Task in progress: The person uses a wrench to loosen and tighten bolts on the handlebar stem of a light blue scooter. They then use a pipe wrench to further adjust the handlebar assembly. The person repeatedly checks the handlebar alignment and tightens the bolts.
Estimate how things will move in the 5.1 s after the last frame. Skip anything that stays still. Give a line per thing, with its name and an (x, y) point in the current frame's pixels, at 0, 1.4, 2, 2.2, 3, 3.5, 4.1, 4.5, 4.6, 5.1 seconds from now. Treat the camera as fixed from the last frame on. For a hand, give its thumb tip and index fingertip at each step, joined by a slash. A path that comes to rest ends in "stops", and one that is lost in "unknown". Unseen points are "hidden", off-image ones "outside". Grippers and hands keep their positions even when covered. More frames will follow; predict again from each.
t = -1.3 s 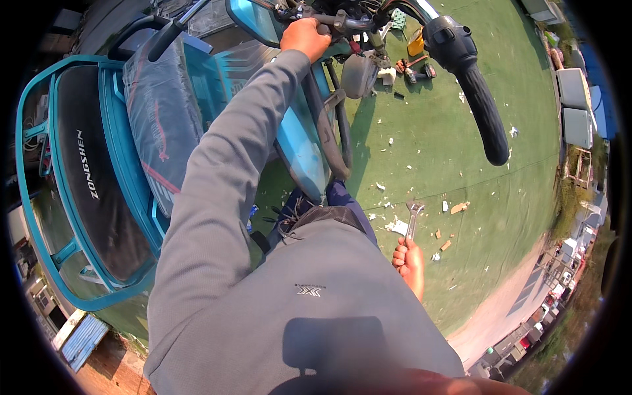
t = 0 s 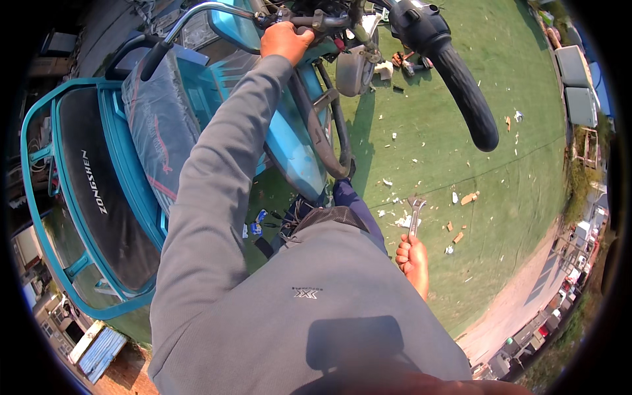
silver adjustable wrench: hidden (393, 226) (394, 231) (393, 229) (397, 228) (403, 215) (396, 172) (398, 148) (386, 142) (348, 148)
small metal nut: (301, 31) hidden hidden (289, 29) (281, 42) (275, 51) (304, 138) (326, 145) (331, 147) (354, 155)
left hand: (310, 32)/(294, 35) (299, 30)/(286, 35) (301, 32)/(287, 37) (303, 37)/(292, 35) (289, 28)/(281, 39) (276, 46)/(286, 41) (303, 130)/(313, 124) (343, 161)/(349, 160) (346, 156)/(352, 155) (319, 145)/(327, 141)

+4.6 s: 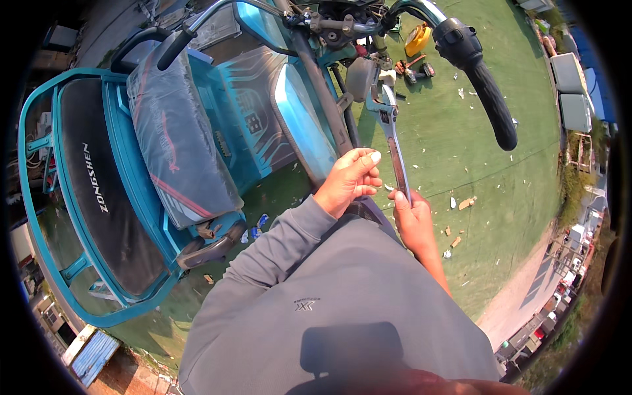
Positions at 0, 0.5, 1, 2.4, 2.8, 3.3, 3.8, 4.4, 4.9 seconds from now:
silver adjustable wrench: (393, 146) (357, 152) (401, 194) (399, 110) stops
scooter handlebar with black grips: (332, 24) (332, 24) (332, 24) (333, 24) (329, 23) (345, 24) (292, 15) (309, 7) (307, 9)
small metal nut: (352, 147) (373, 156) (390, 164) hidden hidden hidden hidden hidden hidden
left hand: (374, 155)/(376, 156) (349, 144)/(353, 141) (395, 149)/(397, 158) (201, 29)/(187, 34) (200, 27)/(180, 29) (202, 34)/(178, 22) (315, 39)/(302, 31) (312, 34)/(303, 28) (309, 31)/(298, 33)
right hand: (396, 193)/(390, 200) (371, 199)/(367, 207) (418, 208)/(411, 212) (510, 102)/(470, 85) (508, 111)/(470, 93) (502, 88)/(468, 77) (439, 197)/(428, 197) (423, 240)/(416, 242) (423, 239)/(416, 242)

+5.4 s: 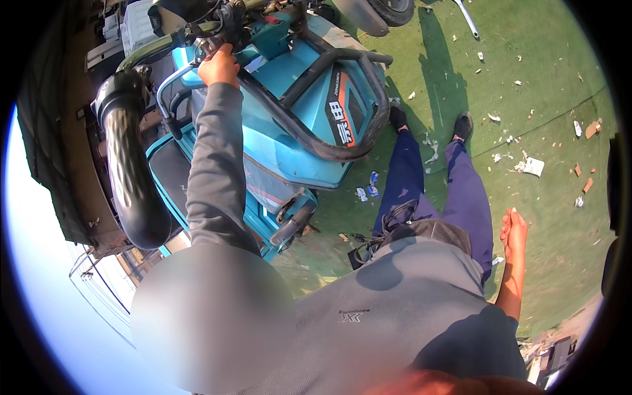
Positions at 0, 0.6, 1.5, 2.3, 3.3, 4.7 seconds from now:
orange pipe wrench: outside outside outside outside outside (471, 36)
scooter handlebar with black grips: (203, 41) (204, 43) (189, 52) stops
left hand: (229, 43)/(226, 46) (228, 45)/(224, 46) (306, 68)/(313, 65) (454, 25)/(457, 30) (431, 10)/(437, 15) (432, 86)/(434, 89)
right hand: (514, 209)/(508, 211) (516, 210)/(510, 212) (518, 186)/(512, 188) (534, 72)/(530, 79) outside (488, 63)/(490, 85)

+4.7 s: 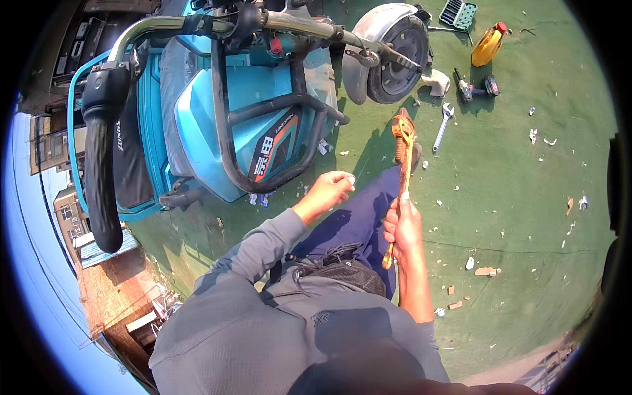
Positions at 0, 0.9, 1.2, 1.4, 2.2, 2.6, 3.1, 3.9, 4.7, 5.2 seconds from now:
orange pipe wrench: (404, 183) (265, 150) (290, 175) (305, 175) (289, 158) (256, 108) (269, 124) (255, 104) (284, 118) (251, 102)
scooter handlebar with black grips: (193, 25) (193, 25) (193, 25) (193, 25) (193, 25) (178, 21) (178, 26) (183, 27) (187, 29) (190, 30)
left hand: (353, 178)/(354, 179) (272, 58)/(275, 48) (306, 36)/(311, 38) (300, 22)/(302, 21) (273, 64)/(283, 55) (73, 162)/(136, 115) (74, 160)/(130, 115) (66, 167)/(123, 125) (61, 168)/(116, 129) (62, 164)/(118, 128)
right hand: (408, 196)/(396, 211) (281, 148)/(276, 167) (306, 177)/(297, 193) (318, 178)/(308, 192) (299, 160)/(290, 176) (260, 113)/(253, 131) (271, 128)/(265, 147) (259, 109)/(253, 130) (280, 115)/(267, 130) (259, 107)/(248, 125)

